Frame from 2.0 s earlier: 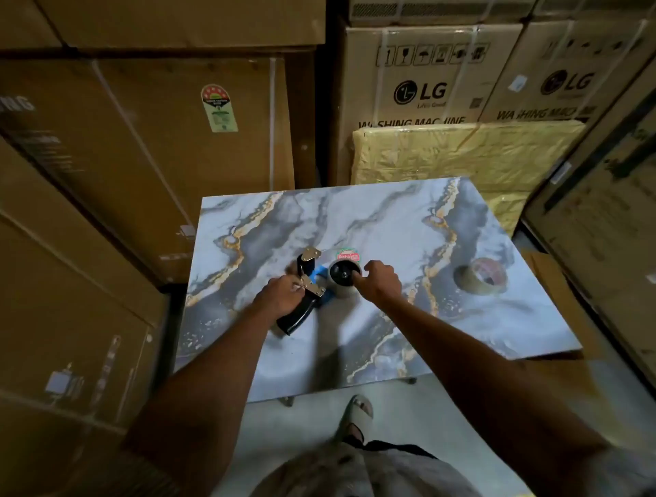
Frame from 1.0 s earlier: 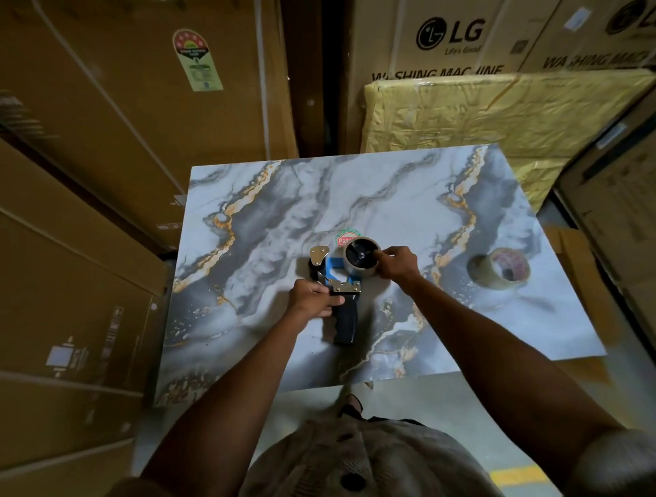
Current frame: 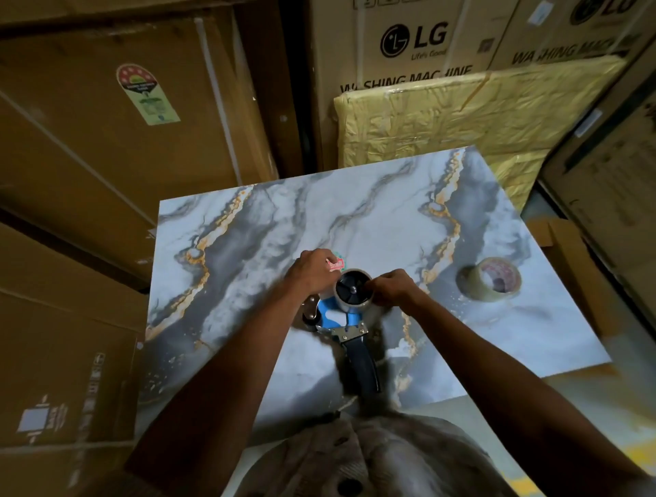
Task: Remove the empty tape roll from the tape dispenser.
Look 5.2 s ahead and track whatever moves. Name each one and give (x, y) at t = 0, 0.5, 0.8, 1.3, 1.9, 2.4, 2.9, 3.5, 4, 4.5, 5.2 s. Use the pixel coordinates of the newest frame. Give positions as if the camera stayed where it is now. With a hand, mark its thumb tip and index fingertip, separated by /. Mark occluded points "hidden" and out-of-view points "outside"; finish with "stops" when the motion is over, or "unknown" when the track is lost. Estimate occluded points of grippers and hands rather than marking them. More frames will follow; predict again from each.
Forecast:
empty tape roll core: (354, 289) (355, 289) (354, 289) (353, 288) (353, 286) (352, 285) (354, 284) (352, 282) (352, 281) (352, 279) (349, 275)
left hand: (340, 274)/(338, 264) (347, 291)/(334, 289) (352, 288)/(333, 289) (350, 288)/(336, 292) (346, 287)/(332, 292) (343, 288)/(329, 293) (351, 274)/(339, 281) (343, 281)/(330, 287) (344, 281)/(332, 284) (324, 276)/(328, 291) (324, 289)/(324, 290)
right hand: (363, 291)/(373, 298) (366, 292)/(372, 298) (366, 288)/(371, 297) (365, 279)/(376, 294) (365, 277)/(377, 291) (362, 281)/(371, 292) (364, 286)/(371, 295) (365, 288)/(373, 290) (362, 285)/(373, 284) (344, 302)/(358, 268) (343, 292)/(353, 262)

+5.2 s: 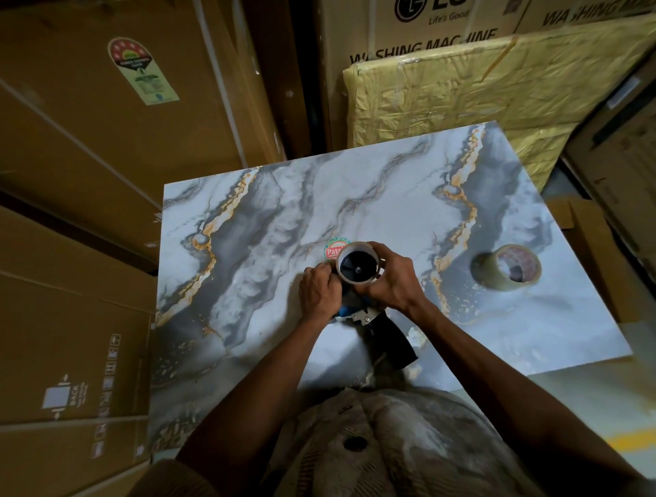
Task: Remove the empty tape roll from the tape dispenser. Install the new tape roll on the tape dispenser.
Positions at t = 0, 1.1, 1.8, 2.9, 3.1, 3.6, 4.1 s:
empty tape roll core: (358, 264) (425, 303) (522, 338) (548, 317) (553, 314) stops
left hand: (332, 279)/(332, 278) (332, 302)/(317, 274) (347, 352)/(335, 326) (352, 348)/(347, 336) (345, 350)/(343, 336) (330, 348)/(332, 336) (318, 353)/(327, 345)
right hand: (352, 282)/(363, 250) (409, 325)/(436, 285) (502, 353)/(538, 327) (513, 325)/(537, 295) (464, 339)/(472, 310) (374, 352)/(379, 347) (364, 357)/(364, 359)

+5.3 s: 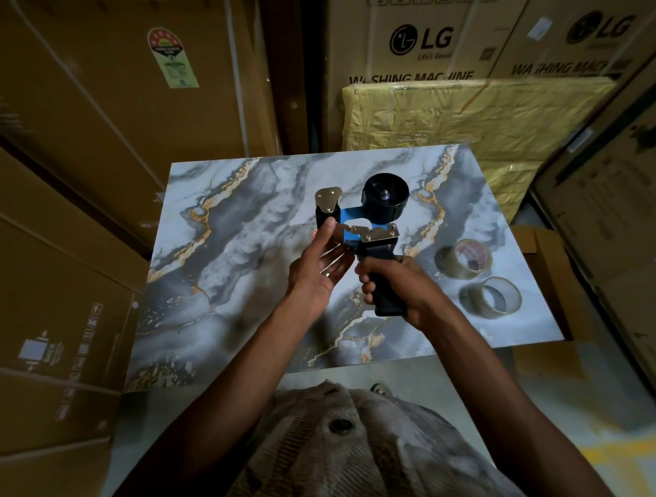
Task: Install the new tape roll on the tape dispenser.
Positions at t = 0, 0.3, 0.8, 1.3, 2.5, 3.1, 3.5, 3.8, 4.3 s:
blue and black tape dispenser: (373, 229) (370, 232) (372, 232) (376, 234) (364, 257) (354, 276) (357, 276) stops
left hand: (337, 223)/(343, 232) (339, 227)/(341, 237) (339, 229)/(343, 241) (345, 233)/(348, 250) (303, 274)/(312, 273) (308, 287)/(320, 286) (344, 278)/(355, 279) (387, 275)/(401, 279) (431, 273)/(446, 279)
right hand: (358, 271)/(358, 271) (357, 275)/(356, 276) (358, 275)/(358, 275) (360, 270)/(361, 270) (354, 289)/(354, 294) (348, 304)/(347, 309) (367, 288)/(364, 308) (452, 267)/(447, 285) (478, 277)/(470, 276)

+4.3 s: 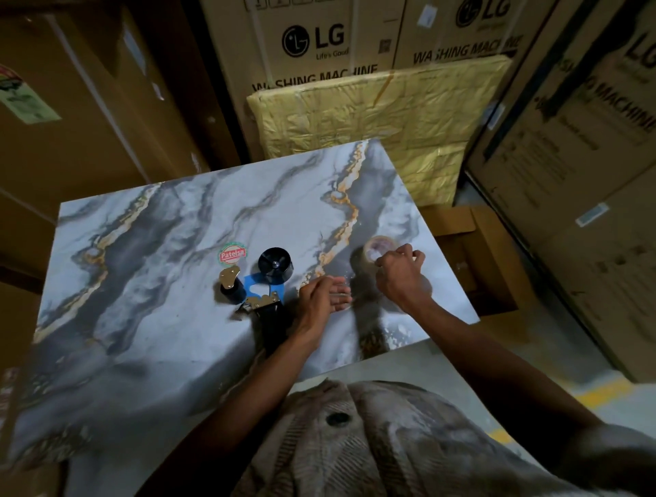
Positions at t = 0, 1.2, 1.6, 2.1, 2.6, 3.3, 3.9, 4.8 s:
full clear tape roll: (380, 253) (296, 246) (258, 259) (239, 270) (240, 274) (241, 278) (233, 280) (233, 287)
left hand: (331, 282)/(345, 285) (287, 227)/(291, 228) (242, 230)/(275, 249) (219, 242)/(252, 258) (242, 297)/(231, 242) (233, 294)/(229, 251) (215, 283)/(225, 253) (226, 309)/(223, 258)
right hand: (387, 275)/(382, 274) (300, 227)/(294, 242) (253, 272)/(243, 244) (238, 276)/(225, 258) (250, 253)/(233, 269) (249, 256)/(255, 284) (243, 277)/(222, 280) (244, 281)/(250, 300)

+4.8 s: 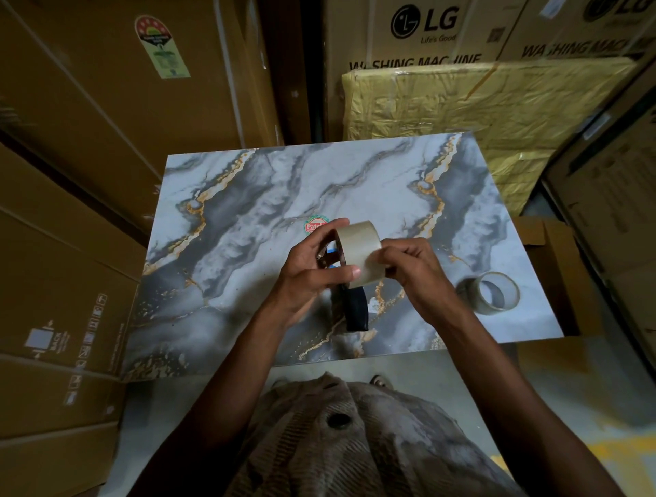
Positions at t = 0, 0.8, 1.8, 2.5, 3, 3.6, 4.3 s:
full clear tape roll: (356, 255) (357, 256) (364, 262) (370, 286) (363, 285) (336, 283) (361, 251)
left hand: (355, 274)/(350, 226) (366, 293)/(351, 230) (354, 260)/(350, 236) (348, 270)/(346, 276) (338, 270)/(334, 277) (307, 269)/(303, 272) (320, 233)/(324, 236)
right hand: (376, 251)/(371, 270) (369, 254)/(367, 270) (371, 263)/(355, 246) (368, 280)/(360, 282) (367, 260)/(371, 276) (334, 278)/(328, 272) (359, 259)/(358, 222)

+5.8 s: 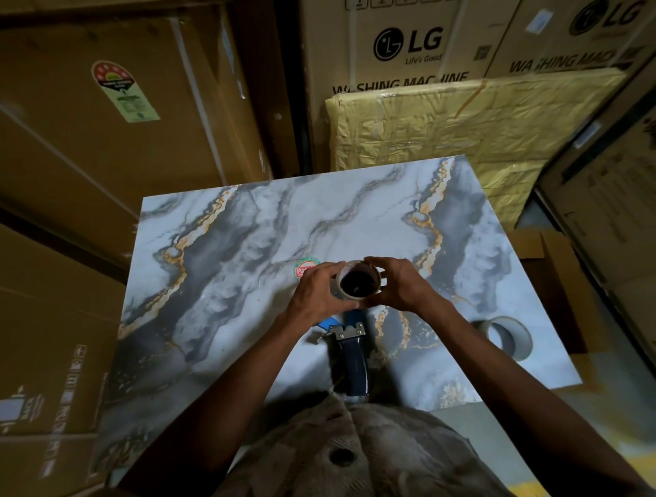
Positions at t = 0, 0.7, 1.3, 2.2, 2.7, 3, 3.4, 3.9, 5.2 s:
blue and black tape dispenser: (345, 326) (345, 326) (345, 326) (345, 326) (348, 329) (346, 327) (333, 322) (333, 326) (332, 328)
full clear tape roll: (357, 282) (358, 283) (358, 287) (358, 291) (357, 291) (356, 293) (343, 290) (341, 297) (340, 298)
left hand: (361, 307)/(347, 267) (359, 307)/(346, 267) (359, 308)/(349, 271) (341, 318)/(333, 303) (335, 308)/(334, 307) (331, 307)/(331, 310) (320, 304)/(316, 306) (316, 314)/(313, 294) (290, 347)/(290, 350)
right hand: (364, 306)/(366, 267) (363, 305)/(365, 267) (360, 311)/(363, 271) (372, 321)/(386, 283) (339, 360)/(348, 356) (338, 360)/(335, 368) (329, 352)/(330, 366) (326, 356)/(326, 370) (322, 356)/(325, 365)

